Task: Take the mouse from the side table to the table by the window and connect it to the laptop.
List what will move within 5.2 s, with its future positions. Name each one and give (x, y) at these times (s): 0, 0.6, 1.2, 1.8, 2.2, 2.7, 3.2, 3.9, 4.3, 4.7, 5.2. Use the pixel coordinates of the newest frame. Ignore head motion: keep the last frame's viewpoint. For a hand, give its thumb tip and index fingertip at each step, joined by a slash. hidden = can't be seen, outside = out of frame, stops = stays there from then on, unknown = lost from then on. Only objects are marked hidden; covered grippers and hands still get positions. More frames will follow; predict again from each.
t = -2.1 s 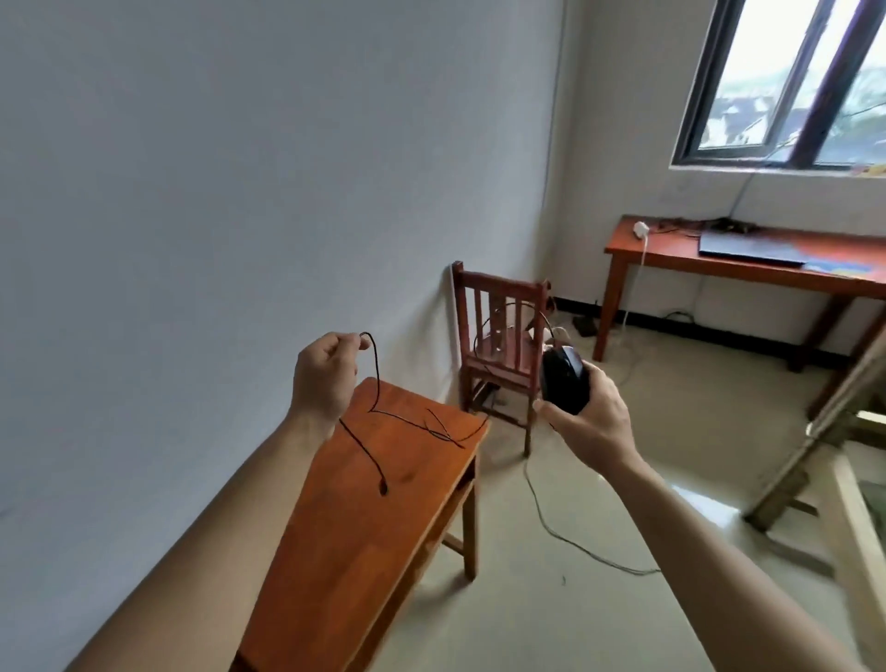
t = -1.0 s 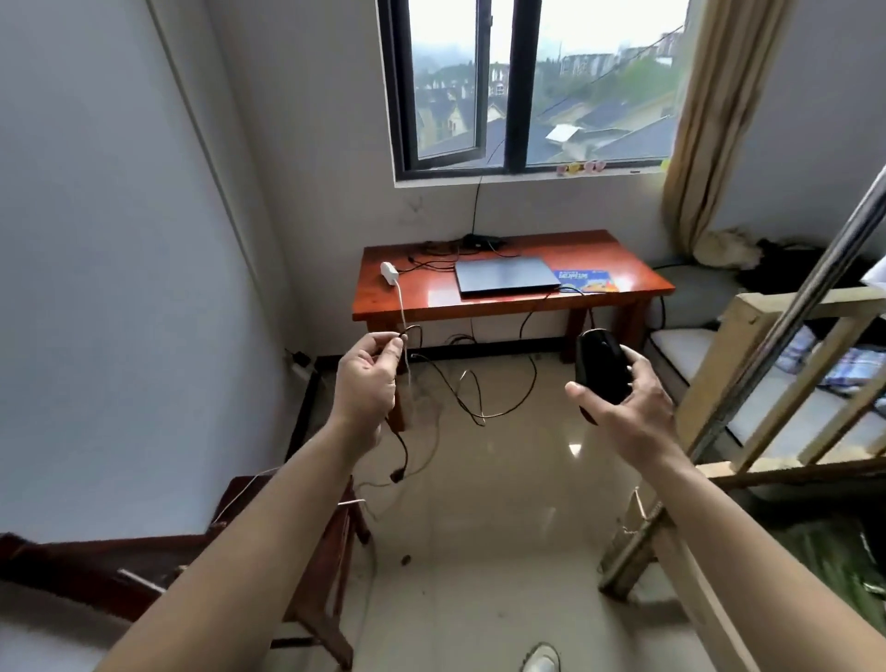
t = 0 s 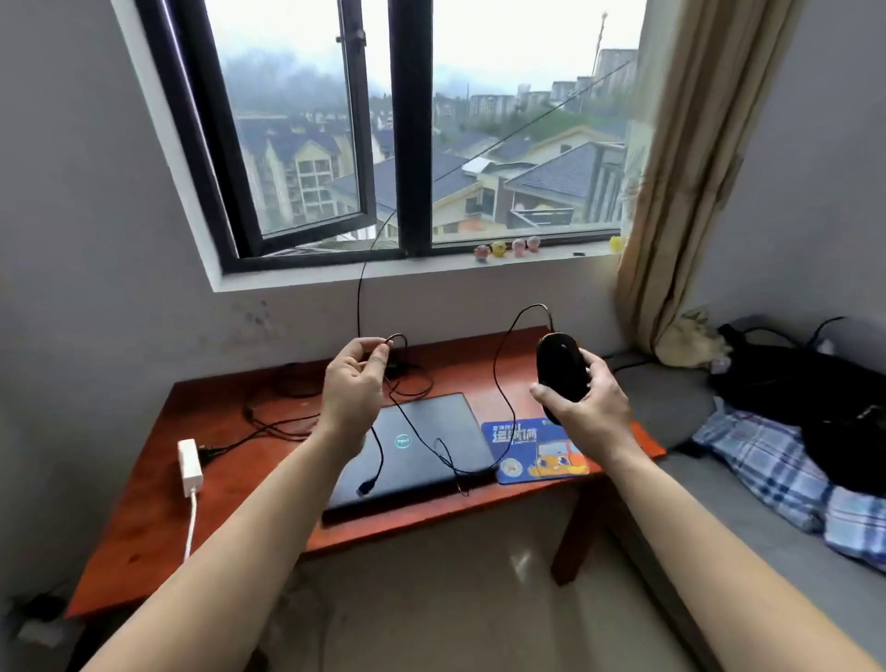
black wired mouse: (561, 371) (542, 284) (520, 379) (528, 438) (531, 438) (531, 438) (531, 438) (531, 438) (531, 438) hidden hidden
left hand: (380, 347)/(391, 349) (445, 284)/(450, 286) (443, 368)/(447, 366) (411, 394)/(402, 399) (405, 428)/(388, 443) (405, 458)/(398, 461) (383, 400)/(394, 422) (284, 450)/(282, 448) (286, 457)/(274, 460) (301, 467)/(304, 456) (296, 463)/(295, 457)
right hand: (532, 387)/(565, 354) (524, 292)/(545, 280) (508, 383)/(524, 381) (511, 439)/(547, 422) (477, 425)/(475, 395) (452, 431)/(449, 430) (417, 419)/(418, 419) (347, 444)/(348, 432) (346, 453)/(353, 435) stops

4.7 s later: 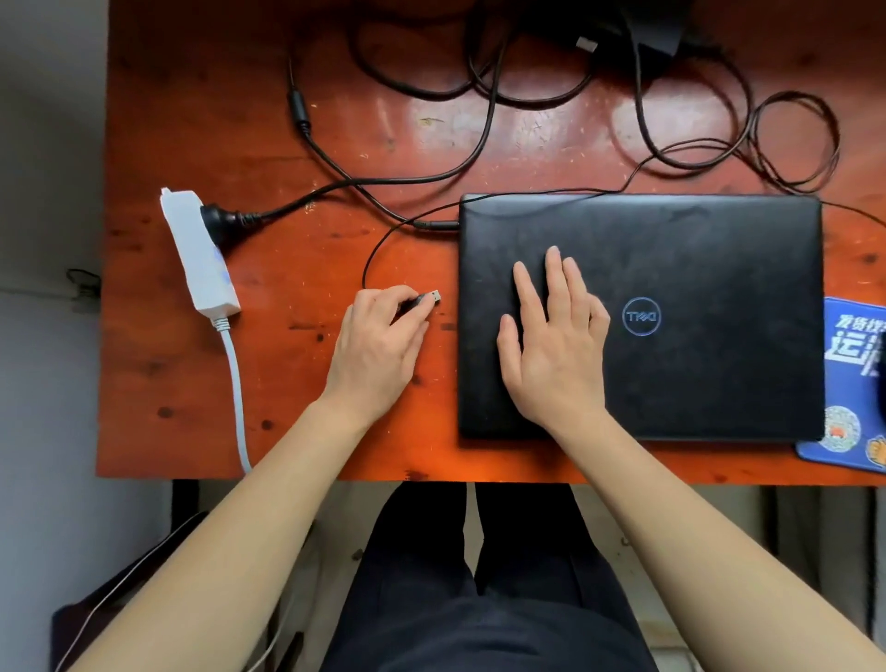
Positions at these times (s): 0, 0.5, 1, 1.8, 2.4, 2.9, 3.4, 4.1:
left hand: (418, 321)/(423, 294) (408, 308)/(404, 286) (417, 311)/(422, 294) (422, 308)/(431, 296) (415, 308)/(413, 291) (427, 309)/(425, 292) (424, 306)/(423, 297) (432, 311)/(429, 299)

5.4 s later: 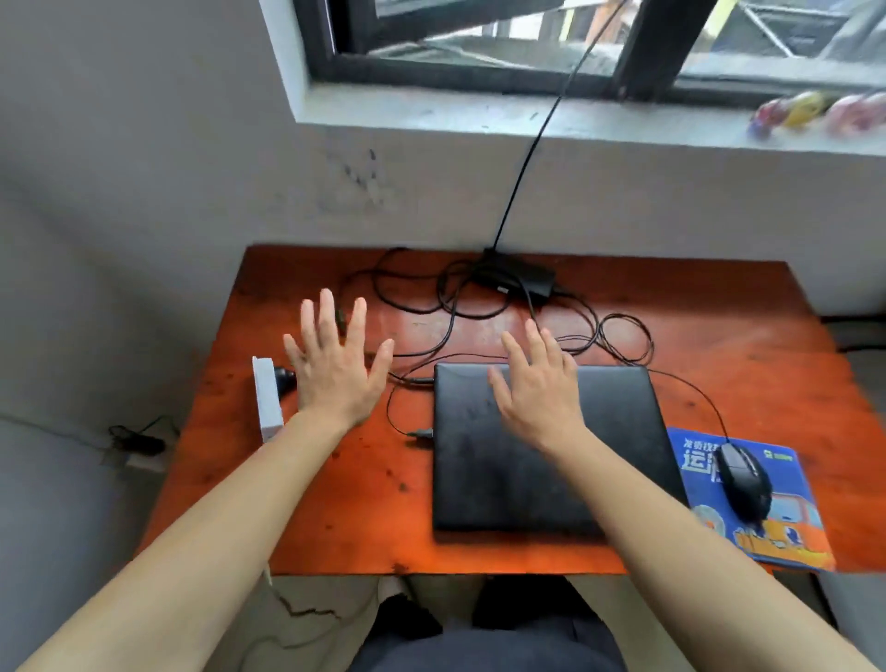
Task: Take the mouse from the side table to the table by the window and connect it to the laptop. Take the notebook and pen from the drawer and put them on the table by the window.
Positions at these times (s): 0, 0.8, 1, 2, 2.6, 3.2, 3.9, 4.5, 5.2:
left hand: (384, 344)/(357, 305) outside unknown
right hand: (492, 371)/(508, 332) (342, 475)/(310, 403) outside unknown

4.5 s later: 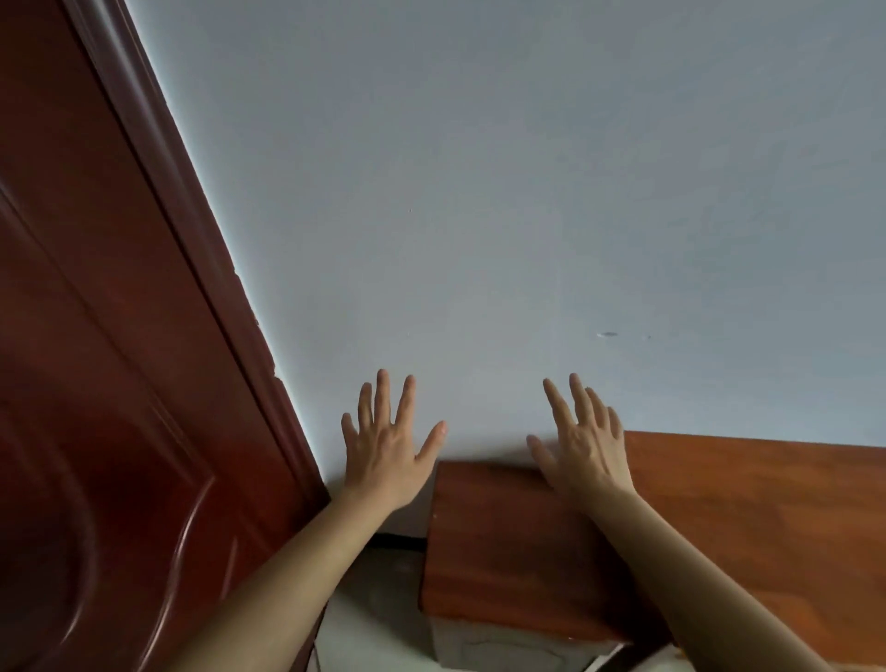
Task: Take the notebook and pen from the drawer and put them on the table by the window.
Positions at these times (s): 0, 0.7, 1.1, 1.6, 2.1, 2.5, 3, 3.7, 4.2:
wooden drawer: (519, 646) (519, 646) (519, 646) (517, 643) outside stops
gray ring-bound notebook: hidden hidden hidden hidden (536, 670) (536, 670) (537, 671) outside outside
left hand: (441, 420)/(408, 375) (487, 620)/(447, 593) (478, 615)/(444, 616) (460, 642)/(442, 625) outside outside outside/(480, 648) outside/(444, 671) (426, 668)/outside
right hand: (532, 431)/(555, 375) (590, 651)/(607, 614) outside/(595, 665) (582, 668)/(605, 652) outside outside outside outside outside

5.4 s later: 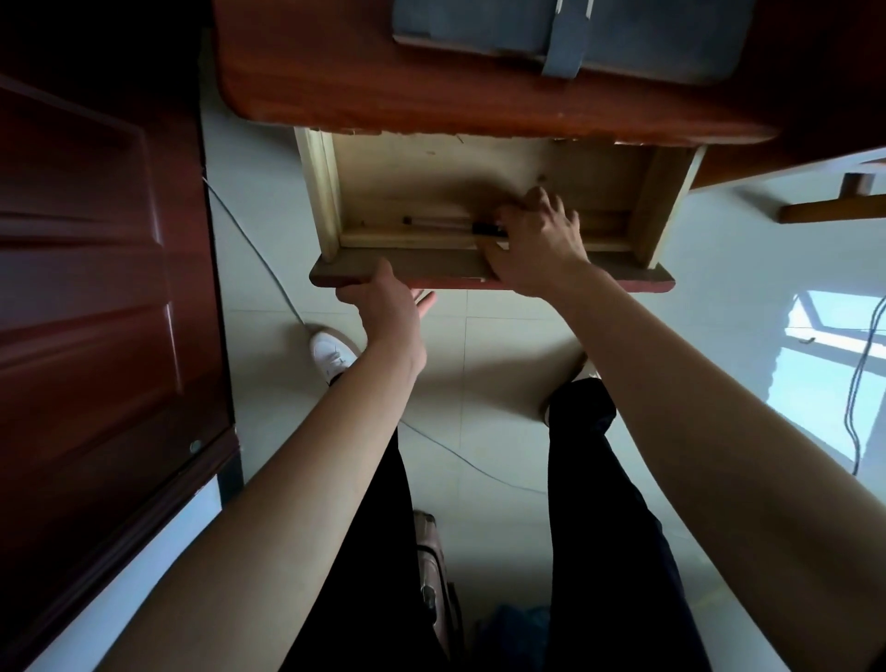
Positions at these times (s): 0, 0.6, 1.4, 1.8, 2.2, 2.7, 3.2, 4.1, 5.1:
wooden drawer: (491, 222) (491, 222) (494, 220) (510, 190) (515, 144) (516, 150) (516, 150) hidden hidden
gray ring-bound notebook: (570, 31) (570, 31) (570, 31) (570, 31) (570, 31) (570, 31) outside (507, 76) hidden
pen with black cap: (464, 226) outside outside outside outside outside outside (693, 104) hidden
left hand: (386, 270)/(374, 271) (378, 263)/(384, 266) (394, 247)/(438, 254) (406, 194)/(445, 187) (424, 104)/(443, 101) outside/(392, 77) outside outside unknown
right hand: (483, 236)/(494, 216) outside (598, 270)/(589, 287) (607, 240)/(611, 227) (610, 158)/(631, 145) outside (717, 38)/outside outside/(654, 37) unknown

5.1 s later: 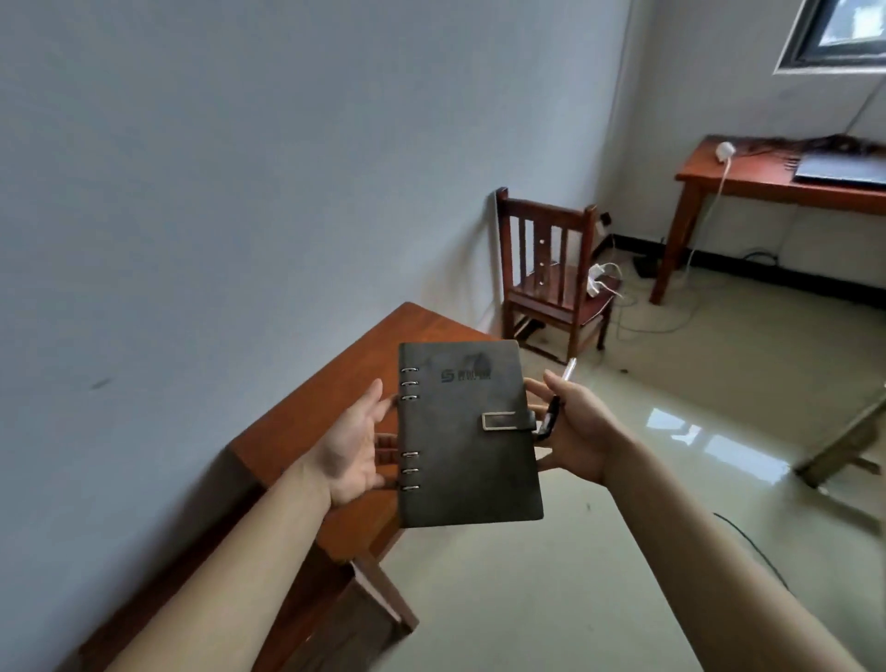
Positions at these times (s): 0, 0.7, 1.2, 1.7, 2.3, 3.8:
gray ring-bound notebook: (467, 432) (720, 319) (801, 226) (857, 197) outside outside
pen with black cap: (556, 399) (833, 301) outside outside outside outside
left hand: (383, 380)/(414, 396) (673, 252)/(686, 275) (760, 176)/(771, 185) (839, 144)/(835, 169) outside outside
right hand: (546, 372)/(507, 379) (820, 289)/(782, 284) outside/(861, 199) outside outside outside

